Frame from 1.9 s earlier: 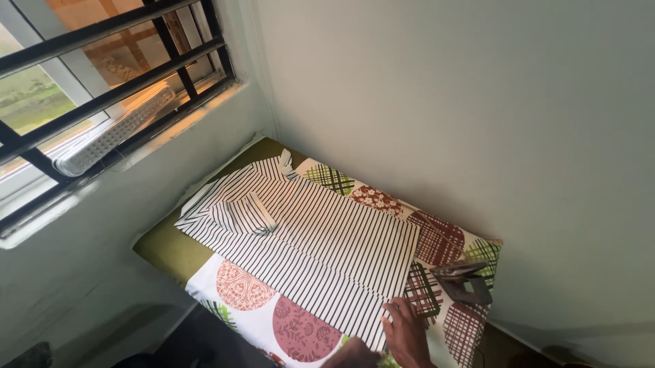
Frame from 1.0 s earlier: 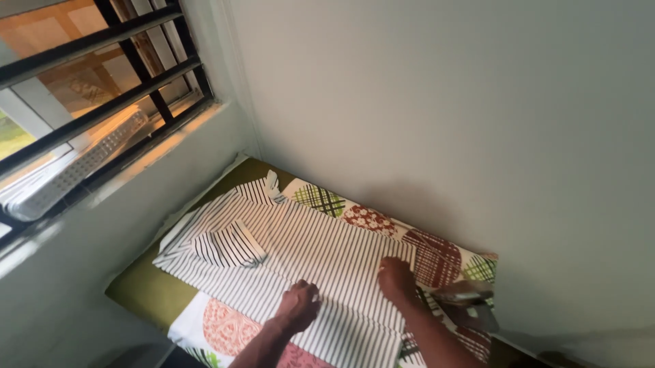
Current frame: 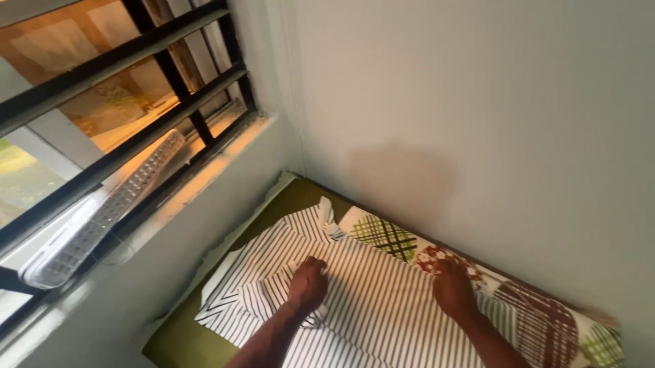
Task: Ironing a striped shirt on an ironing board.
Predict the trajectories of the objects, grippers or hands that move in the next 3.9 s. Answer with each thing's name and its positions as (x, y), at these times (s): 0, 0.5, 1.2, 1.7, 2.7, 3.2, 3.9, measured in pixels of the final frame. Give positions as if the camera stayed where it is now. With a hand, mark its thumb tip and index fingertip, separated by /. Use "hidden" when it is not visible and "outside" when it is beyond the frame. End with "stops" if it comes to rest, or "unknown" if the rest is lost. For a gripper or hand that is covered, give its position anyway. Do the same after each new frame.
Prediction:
black-and-white striped shirt: (353, 310) (356, 305) (348, 316) (356, 311) (347, 323) (346, 325) (371, 351)
left hand: (326, 279)/(327, 269) (271, 251)/(273, 251) (264, 222)/(284, 243) (275, 246)/(272, 254) (363, 299)/(368, 286) (359, 306)/(364, 296) (367, 324)/(369, 320)
right hand: (438, 280)/(440, 262) (323, 246)/(333, 221) (305, 282)/(298, 275) (305, 298)/(298, 274) (402, 301)/(402, 292) (459, 329)/(452, 316) outside

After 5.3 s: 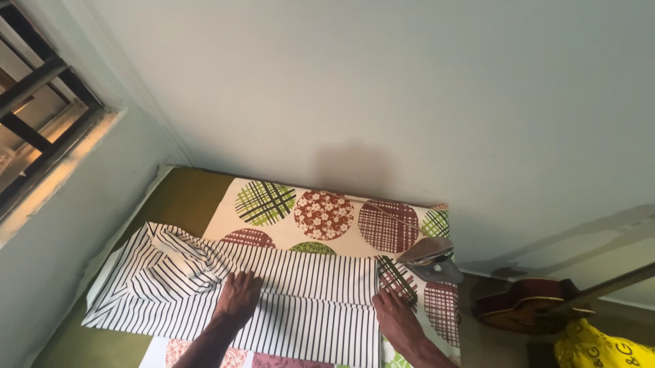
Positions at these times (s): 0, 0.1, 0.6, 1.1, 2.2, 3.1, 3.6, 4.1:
black-and-white striped shirt: (249, 293) (249, 292) (250, 300) (245, 295) (246, 295) (227, 302) (237, 294) (235, 294)
left hand: (255, 292)/(256, 284) (257, 294)/(259, 283) (268, 311)/(265, 296) (279, 321)/(274, 307) (285, 313)/(281, 303) (142, 322)/(134, 305) (113, 307)/(103, 295) (106, 311)/(106, 311)
right hand: (380, 313)/(378, 305) (375, 312)/(379, 307) (371, 325)/(380, 324) (366, 349)/(373, 351) (371, 323)/(376, 328) (235, 310)/(238, 304) (212, 297)/(220, 293) (195, 297)/(202, 288)

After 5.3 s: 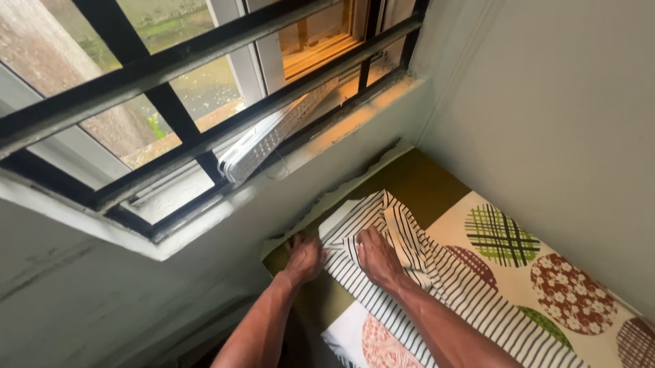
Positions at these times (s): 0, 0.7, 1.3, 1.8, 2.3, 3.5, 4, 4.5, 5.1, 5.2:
black-and-white striped shirt: (435, 296) (447, 311) (445, 304) (444, 303) (441, 303) (443, 306) (449, 308) (464, 332) (479, 358) (475, 356)
left hand: (323, 252)/(321, 250) (324, 251)/(318, 248) (338, 244)/(332, 244) (369, 240)/(363, 231) (367, 237)/(365, 237) (365, 265)/(361, 265) (386, 317)/(386, 291) outside outside outside
right hand: (361, 248)/(361, 243) (366, 294)/(366, 296) (402, 279)/(412, 270) (432, 239)/(436, 241) (400, 250)/(397, 247) (396, 253)/(395, 251) (409, 322)/(400, 297) outside outside outside

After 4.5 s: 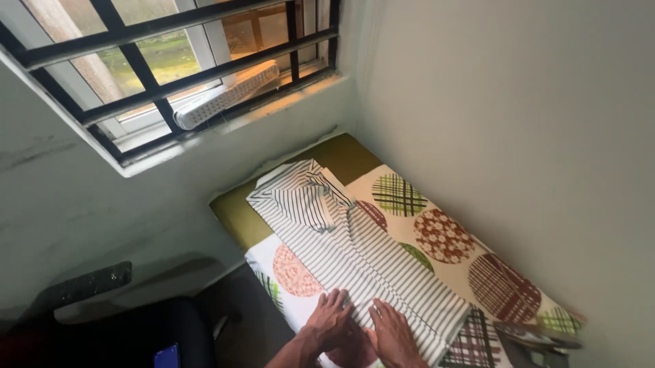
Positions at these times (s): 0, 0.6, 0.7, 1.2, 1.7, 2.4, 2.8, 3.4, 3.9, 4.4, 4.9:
black-and-white striped shirt: (353, 256) (353, 269) (351, 269) (351, 263) (373, 268) (378, 263) (377, 266) (384, 270) (404, 275) (392, 283) (392, 283)
clothes iron: (537, 346) (537, 346) (537, 346) (537, 346) (537, 346) (537, 346) (537, 346) (537, 346) (537, 346) (525, 337) (502, 327)
left hand: (350, 333)/(351, 302) outside/(362, 352) outside/(357, 355) outside/(365, 363) (399, 350)/(394, 361) (401, 355)/(400, 358) (421, 358)/(415, 366) outside outside/(459, 364) outside/(483, 361) outside/(419, 363)
right hand: (367, 330)/(372, 305) (415, 349)/(435, 341) (419, 352)/(435, 345) (430, 340)/(438, 339) (428, 352)/(425, 345) (426, 339)/(429, 335) (428, 343)/(427, 335) (450, 350)/(457, 353) outside/(489, 367) (533, 364)/(557, 356) (517, 333)/(527, 321)

